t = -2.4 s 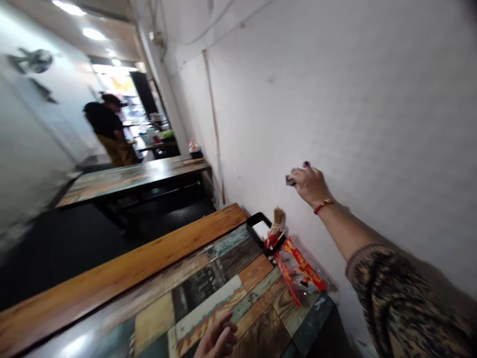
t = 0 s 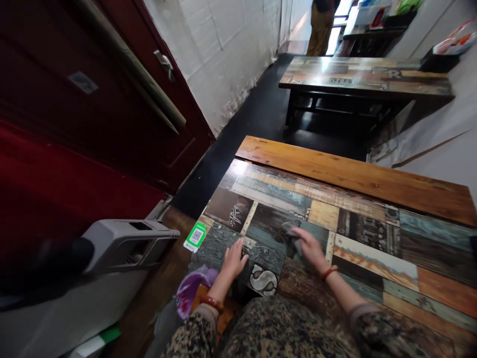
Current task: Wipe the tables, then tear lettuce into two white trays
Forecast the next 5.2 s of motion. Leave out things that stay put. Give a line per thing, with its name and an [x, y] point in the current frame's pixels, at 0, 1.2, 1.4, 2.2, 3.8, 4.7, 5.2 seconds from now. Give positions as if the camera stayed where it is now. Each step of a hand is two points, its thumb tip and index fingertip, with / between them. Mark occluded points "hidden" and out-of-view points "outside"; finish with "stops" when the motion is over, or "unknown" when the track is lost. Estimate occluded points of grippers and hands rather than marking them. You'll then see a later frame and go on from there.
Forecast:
grey and red wiping cloth: [291, 237] [228, 218] [236, 194] [214, 167] [291, 273] [397, 286] [405, 279]
left hand: [244, 257]/[244, 240] [217, 216]/[219, 205] stops
right hand: [302, 243]/[292, 234] [237, 236]/[227, 230] [249, 213]/[245, 204] [218, 184]/[213, 180] [287, 270]/[279, 262] [368, 262]/[367, 241] [408, 280]/[406, 263]

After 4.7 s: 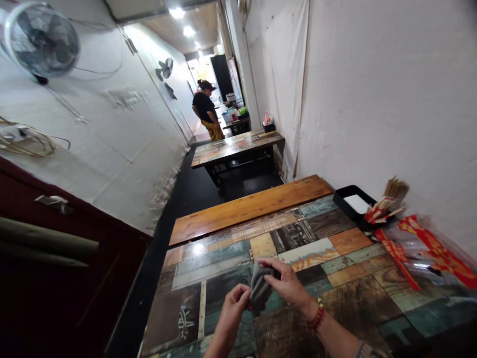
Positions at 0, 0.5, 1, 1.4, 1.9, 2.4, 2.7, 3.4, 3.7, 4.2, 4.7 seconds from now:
grey and red wiping cloth: [260, 285] [299, 268] [253, 287] outside [201, 347] [174, 335] outside [138, 311] [157, 266] [146, 302] [144, 356]
left hand: [251, 288]/[249, 298] [263, 283]/[262, 279] [233, 315]/[234, 313] [198, 339]/[204, 337] [171, 357]/[177, 355] outside outside outside outside outside outside/[138, 353]
right hand: [268, 277]/[258, 261] [317, 264]/[311, 251] [257, 321]/[249, 310] [246, 316]/[236, 313] [222, 340]/[214, 343] [188, 355]/[175, 348] [172, 352]/[156, 349] [162, 315]/[155, 309] [169, 273]/[166, 267] [166, 300]/[162, 296] outside

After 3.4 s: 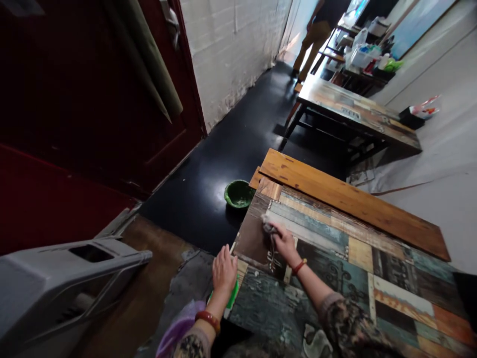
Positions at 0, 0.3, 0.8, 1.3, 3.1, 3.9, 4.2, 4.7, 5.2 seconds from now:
grey and red wiping cloth: [269, 225] [270, 185] [268, 219] [259, 263] [367, 292] [279, 291] [276, 280] [271, 231] [291, 184]
left hand: [233, 257]/[227, 247] [234, 259]/[228, 248] [238, 258]/[227, 248] [241, 255]/[229, 242] [292, 316]/[286, 293] [124, 287]/[145, 269] [153, 262]/[168, 249] [212, 198]/[215, 197] [218, 142]/[220, 150]
right hand: [275, 240]/[267, 228] [268, 197]/[264, 187] [274, 225]/[268, 217] [254, 286]/[244, 274] [346, 302]/[345, 285] [262, 269]/[265, 257] [268, 273]/[276, 265] [268, 227]/[266, 221] [289, 192]/[289, 189]

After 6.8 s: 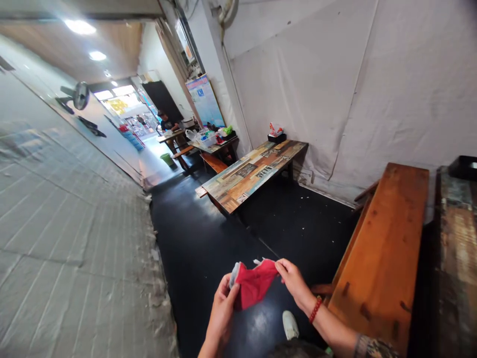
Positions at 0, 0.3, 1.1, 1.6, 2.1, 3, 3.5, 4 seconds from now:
grey and red wiping cloth: [253, 282] [252, 247] [218, 179] [234, 178] [228, 192] [237, 181] [250, 178] [230, 160]
left hand: [241, 285]/[240, 279] [238, 244]/[238, 246] [208, 187]/[210, 191] [216, 189]/[217, 191] [225, 180]/[226, 186] [230, 168]/[231, 175] [232, 169]/[233, 176] [230, 168]/[233, 167]
right hand: [274, 264]/[273, 272] [275, 233]/[273, 240] [227, 166]/[229, 169] [240, 163]/[243, 164] [233, 190]/[230, 190] [239, 180]/[236, 181] [252, 182]/[248, 183] [236, 164]/[230, 161]

